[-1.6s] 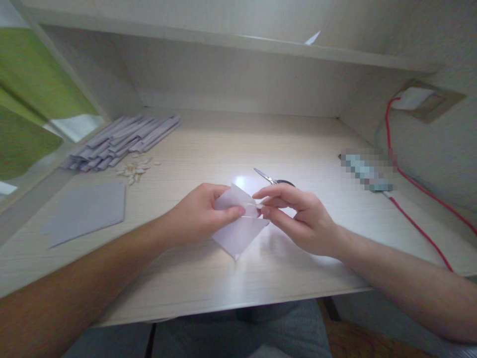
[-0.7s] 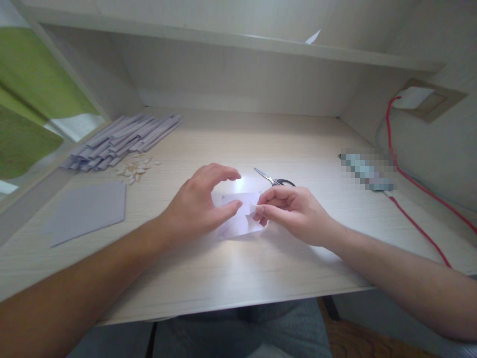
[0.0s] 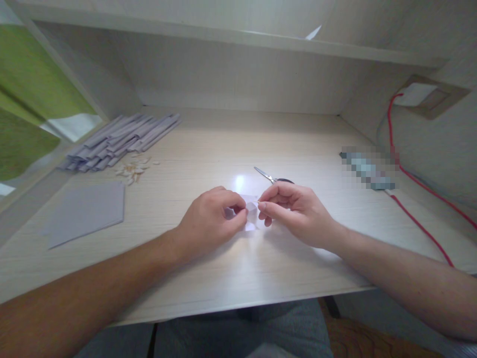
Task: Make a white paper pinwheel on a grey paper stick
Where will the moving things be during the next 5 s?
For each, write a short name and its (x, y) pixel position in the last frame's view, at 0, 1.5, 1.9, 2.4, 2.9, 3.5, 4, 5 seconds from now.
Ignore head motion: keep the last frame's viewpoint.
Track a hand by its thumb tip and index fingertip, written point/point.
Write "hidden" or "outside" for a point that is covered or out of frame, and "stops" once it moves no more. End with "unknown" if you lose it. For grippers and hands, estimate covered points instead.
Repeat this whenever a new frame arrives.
white paper pinwheel: (246, 214) (246, 215) (246, 214) (245, 212) (241, 206) (235, 223) (233, 225) (240, 226)
left hand: (245, 211)/(246, 215) (246, 211)/(249, 217) (245, 211)/(244, 217) (247, 213)/(244, 219) (235, 206)/(240, 192) (231, 203)/(242, 193) (228, 200)/(238, 197) (245, 205)/(252, 210)
right hand: (258, 206)/(261, 208) (256, 214)/(254, 215) (256, 214)/(254, 215) (254, 215)/(255, 215) (256, 213)/(255, 215) (258, 220)/(255, 222) (262, 224)/(256, 226) (260, 210)/(260, 212)

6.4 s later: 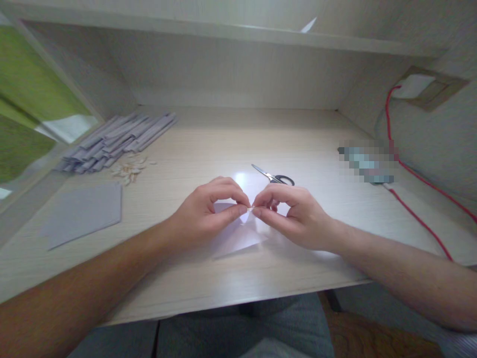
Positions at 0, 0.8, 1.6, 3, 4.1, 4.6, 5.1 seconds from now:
white paper pinwheel: (238, 225) (241, 221) (243, 219) (262, 196) (261, 193) (254, 197) (254, 198)
left hand: (246, 207)/(252, 212) (235, 204)/(241, 205) (239, 207)/(246, 210) (257, 183)/(263, 185) (250, 187)/(258, 186) (246, 186)/(255, 181) (246, 185)/(252, 182)
right hand: (258, 211)/(257, 214) (258, 209)/(256, 211) (259, 207)/(257, 210) (280, 185)/(275, 188) (277, 195)/(273, 193) (273, 199)/(269, 198) (274, 198)/(270, 197)

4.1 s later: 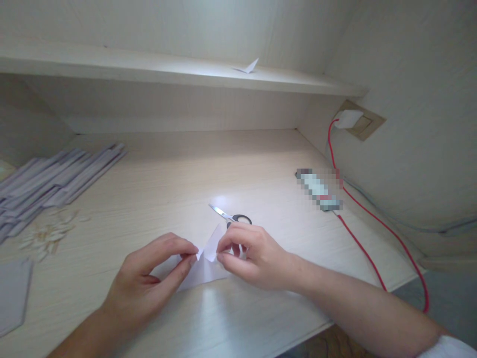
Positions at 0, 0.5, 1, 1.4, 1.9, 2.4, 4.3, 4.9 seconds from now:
white paper pinwheel: (204, 262) (198, 265) (198, 267) (199, 265) (197, 268) (196, 271) (194, 275) (194, 274)
right hand: (224, 258)/(218, 258) (223, 257)/(219, 257) (223, 257)/(218, 257) (224, 255)/(218, 256) (220, 252)/(217, 253) (217, 251)/(215, 253) (296, 182)/(311, 171) unknown

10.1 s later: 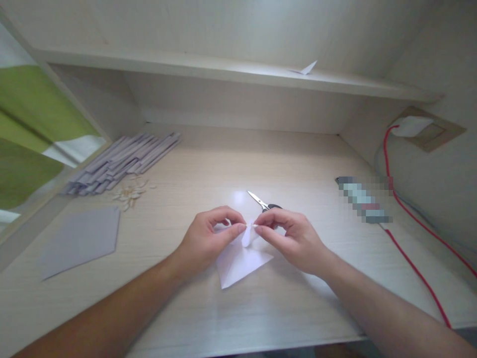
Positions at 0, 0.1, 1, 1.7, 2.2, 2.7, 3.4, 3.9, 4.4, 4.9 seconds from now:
white paper pinwheel: (241, 255) (241, 256) (238, 252) (240, 257) (241, 252) (238, 249) (243, 239) (243, 235) (243, 228) (242, 227)
left hand: (245, 225)/(246, 229) (246, 225)/(246, 229) (247, 229)/(246, 235) (243, 228)/(250, 231) (241, 229)/(249, 229) (239, 225)/(249, 230) (239, 231)/(250, 231) (240, 234)/(251, 234) stops
right hand: (257, 228)/(254, 231) (257, 229)/(254, 232) (254, 234)/(252, 235) (258, 233)/(255, 233) (260, 234)/(256, 233) (262, 232)/(259, 231) (264, 237)/(258, 235) stops

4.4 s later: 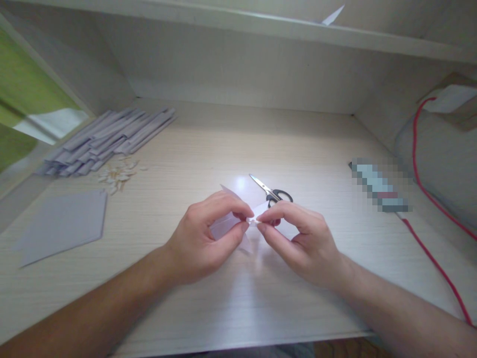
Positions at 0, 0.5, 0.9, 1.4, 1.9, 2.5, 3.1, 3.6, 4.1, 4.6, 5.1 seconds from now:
white paper pinwheel: (244, 217) (243, 215) (241, 217) (242, 229) (241, 225) (242, 218) (241, 222) (241, 236) (242, 236) (244, 226) (241, 229)
right hand: (267, 227)/(259, 225) (265, 228)/(257, 229) (263, 228)/(256, 229) (261, 226)/(256, 228) (261, 225)/(256, 228) (261, 227)/(255, 227) (258, 222)/(254, 229) stops

